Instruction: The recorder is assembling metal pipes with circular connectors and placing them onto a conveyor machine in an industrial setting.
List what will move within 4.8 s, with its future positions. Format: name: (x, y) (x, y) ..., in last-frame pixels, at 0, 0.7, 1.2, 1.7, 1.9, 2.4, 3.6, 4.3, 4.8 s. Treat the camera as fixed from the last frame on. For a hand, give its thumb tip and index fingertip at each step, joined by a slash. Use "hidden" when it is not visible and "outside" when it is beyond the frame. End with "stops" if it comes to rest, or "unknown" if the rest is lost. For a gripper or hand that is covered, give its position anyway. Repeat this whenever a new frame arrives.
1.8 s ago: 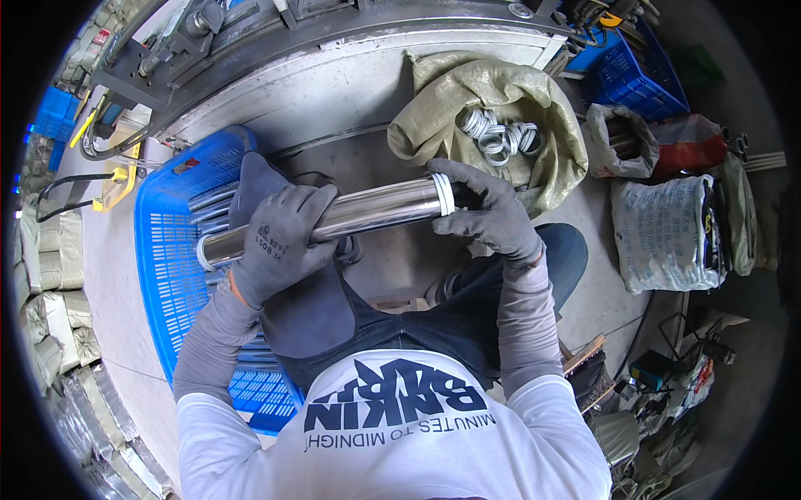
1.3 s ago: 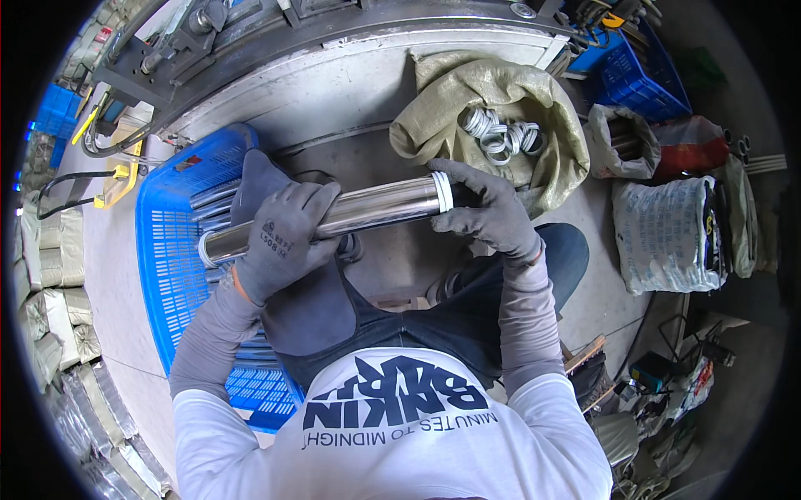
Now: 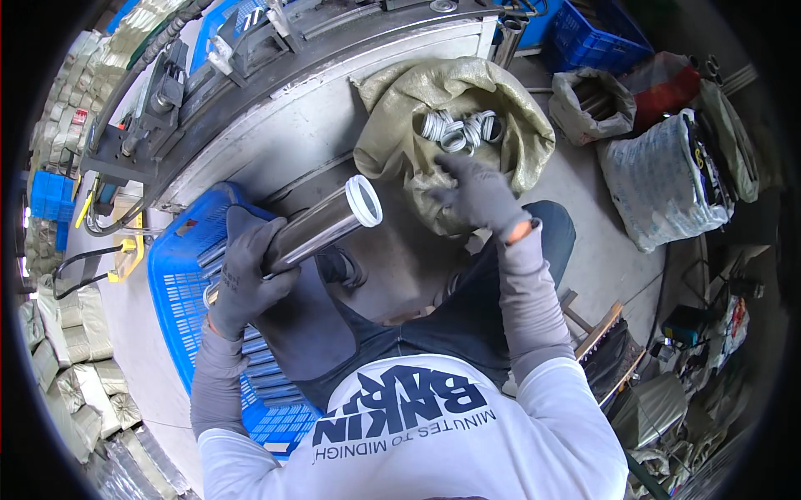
shiny steel pipe: (290, 244) (264, 246) (247, 182) (242, 14) (244, 29) (229, 39) stops
shiny steel pipe: hidden hidden hidden hidden hidden (251, 329) (251, 332) (266, 267) (271, 264)
white ring connector: (364, 201) (330, 187) (358, 124) outside outside outside hidden hidden hidden
white ring connector: hidden hidden hidden (454, 127) (440, 135) (437, 144) (401, 177) (371, 215) (373, 216)
left hand: (291, 272)/(282, 221) (273, 279)/(271, 225) (271, 197)/(264, 147) (261, 19)/outside (259, 30)/(260, 2) (231, 266)/(217, 253) (271, 311)/(267, 305) (328, 266)/(312, 219) (334, 266)/(316, 217)
right hand: (432, 194)/(439, 158) (455, 142)/(452, 129) (455, 147)/(456, 142) (458, 139)/(462, 114) (449, 146)/(446, 116) (449, 143)/(435, 124) (390, 193)/(388, 162) (368, 196)/(355, 197) (371, 195)/(356, 197)

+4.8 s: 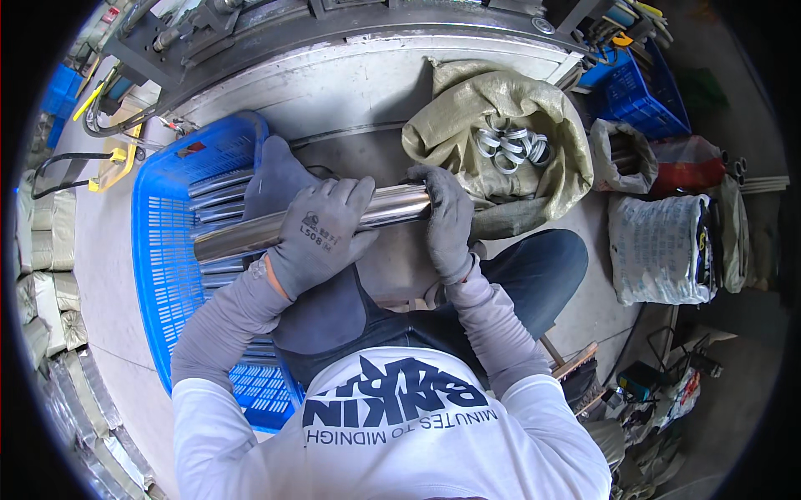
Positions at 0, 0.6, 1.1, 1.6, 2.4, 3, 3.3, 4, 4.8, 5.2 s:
shiny steel pipe: (315, 220) (319, 219) (318, 93) (367, 195) (358, 202) (374, 207) (365, 209) (316, 118) outside outside
white ring connector: (429, 200) (425, 186) (422, 174) (231, 249) (228, 254) (229, 241) (230, 241) (176, 161) outside outside
white ring connector: hidden hidden hidden hidden (501, 156) (489, 188) (485, 189) (455, 104) outside outside
left hand: (368, 239)/(367, 182) (372, 243)/(373, 196) (266, 81)/(288, 57) (357, 214)/(359, 167) (351, 220)/(353, 177) (361, 224)/(368, 179) (363, 228)/(369, 183) (314, 141)/(324, 87) outside (229, 183)/(216, 167)
right hand: (437, 179)/(416, 175) (439, 172)/(421, 167) (437, 149)/(422, 135) (485, 140)/(494, 136) (503, 162)/(524, 126) (495, 178)/(471, 161) (497, 174)/(471, 166) (486, 156)/(490, 152) (503, 162)/(506, 130) (505, 152)/(497, 139)

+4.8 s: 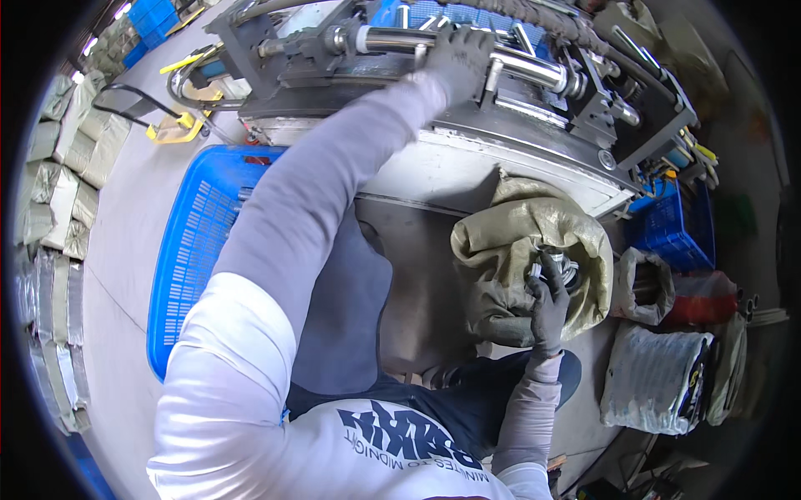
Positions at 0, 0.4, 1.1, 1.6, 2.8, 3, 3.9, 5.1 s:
shiny steel pipe: hidden hidden (270, 253) (265, 270) (360, 288) (351, 285) (406, 262) (388, 293)
white ring connector: (536, 271) (521, 289) (481, 283) (452, 268) hidden hidden (307, 299) (285, 294)
left hand: (468, 62)/(491, 35) (287, 211)/(280, 191) (289, 271)/(288, 257) (287, 266)/(287, 249) (409, 313)/(425, 278) (406, 312)/(422, 279) (410, 275)/(423, 237) (405, 305)/(414, 280)
right hand: (535, 283)/(546, 255) (539, 277)/(536, 260) (492, 296)/(508, 269) (461, 275)/(466, 251) (473, 289)/(457, 279) (463, 283)/(450, 275) (535, 281)/(545, 276) (497, 288)/(487, 272)

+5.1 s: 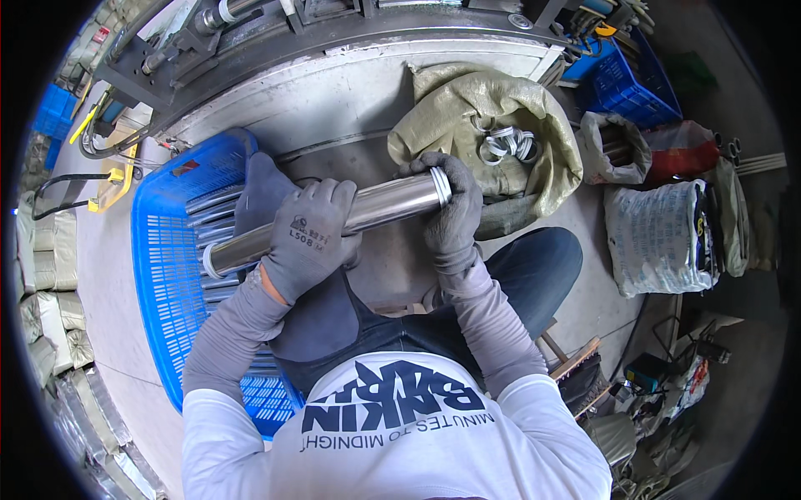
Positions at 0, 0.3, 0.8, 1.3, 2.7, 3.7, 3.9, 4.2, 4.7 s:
shiny steel pipe: (325, 221) (327, 220) (292, 218) outside outside stops
shiny steel pipe: hidden hidden hidden hidden (244, 221) (300, 227) (306, 223) stops
white ring connector: (210, 261) (210, 261) (188, 280) (197, 25) hidden (227, 10) stops
white ring connector: (441, 185) (438, 186) (403, 171) outside outside hidden hidden hidden hidden
white ring connector: hidden hidden hidden (501, 140) (476, 167) (411, 170) (415, 192) (413, 198) hidden
left hand: (354, 230)/(349, 199) (351, 232)/(350, 192) (301, 240)/(304, 191) outside (270, 227)/(262, 211) (342, 235)/(336, 204) (346, 227)/(340, 197) (351, 230)/(347, 199) (359, 231)/(353, 201)
right hand: (438, 171)/(424, 161) (451, 165)/(428, 157) (471, 135)/(484, 128) (495, 152)/(500, 140) (462, 187)/(466, 151) (434, 171)/(418, 144) (430, 185)/(413, 159) (419, 179)/(399, 174) (426, 178)/(407, 174)

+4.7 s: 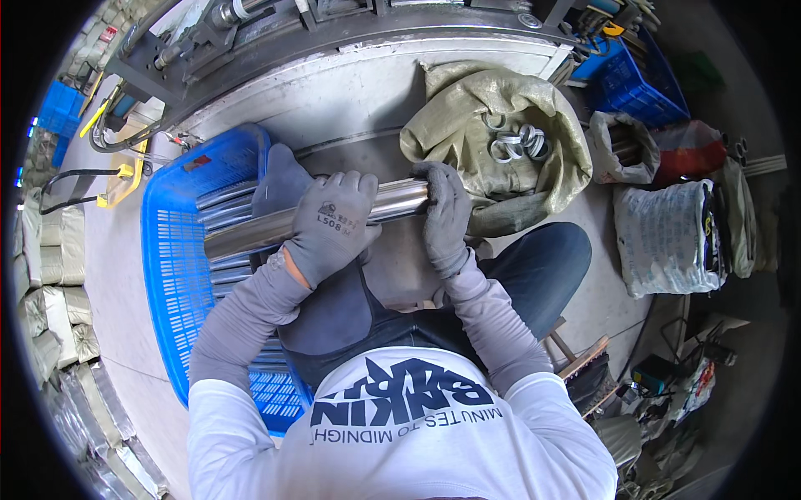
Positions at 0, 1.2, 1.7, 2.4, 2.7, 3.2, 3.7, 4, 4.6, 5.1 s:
shiny steel pipe: (320, 216) (360, 162) (341, 194) (343, 206) (344, 206) (333, 204) outside outside outside outside
white ring connector: hidden (227, 222) (223, 247) (225, 244) (225, 242) (215, 245) (207, 27) (217, 11) (241, 5) (241, 5)
white ring connector: hidden hidden (482, 137) (460, 179) (456, 181) (449, 175) outside outside stops
white ring connector: hidden hidden hidden hidden hidden hidden hidden (511, 118) (507, 127) (493, 155)
left hand: (371, 225)/(366, 195) (354, 182)/(358, 134) (347, 211)/(344, 165) (357, 220)/(358, 177) (360, 221)/(359, 177) (351, 221)/(353, 176) outside outside (292, 83)/(300, 55) (269, 261)/(265, 253)
right hand: (438, 171)/(420, 168) (504, 147)/(511, 139) (474, 160)/(499, 121) (467, 162)/(444, 151) (460, 160)/(440, 152) (502, 144)/(511, 143) (515, 139)/(522, 140) (511, 129)/(513, 131) (519, 116)/(505, 100) (487, 167)/(484, 130)

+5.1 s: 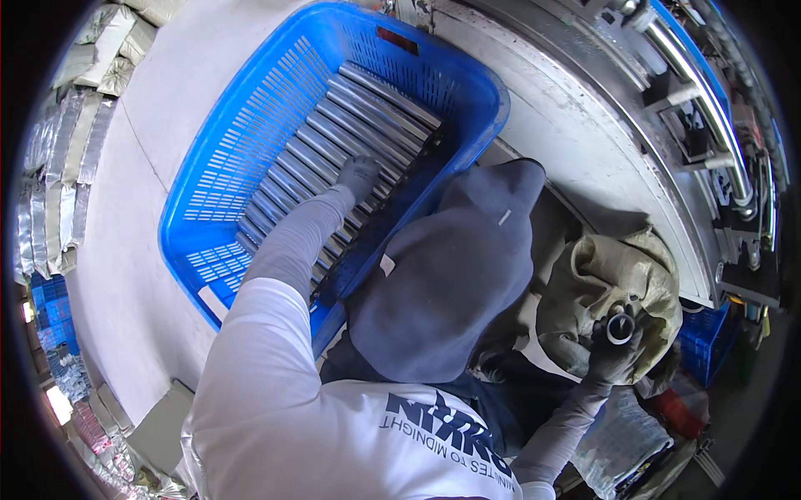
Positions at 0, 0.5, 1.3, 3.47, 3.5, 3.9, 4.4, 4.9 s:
shiny steel pipe: (382, 110) (389, 112) (418, 120) (669, 174) (672, 190) (548, 280) (560, 305) (551, 292)
white ring connector: (619, 327) (607, 329) (593, 329) (613, 353) (609, 363) (473, 245) (460, 235) (453, 221)
white ring connector: hidden hidden hidden hidden hidden (623, 315) (617, 353) (608, 340)
left hand: (371, 183)/(372, 172) (439, 130)/(439, 123) (457, 167)/(477, 109) (712, 301)/(716, 242) (717, 316)/(722, 251) (555, 307)/(590, 286) (553, 311)/(583, 293) (546, 306)/(578, 288)
right hand: (607, 327)/(634, 310) (584, 326)/(614, 309) (618, 327)/(604, 301) (624, 306)/(627, 301) (621, 308)/(626, 309) (632, 320)/(630, 306) (636, 356)/(626, 323) (627, 338)/(621, 314)

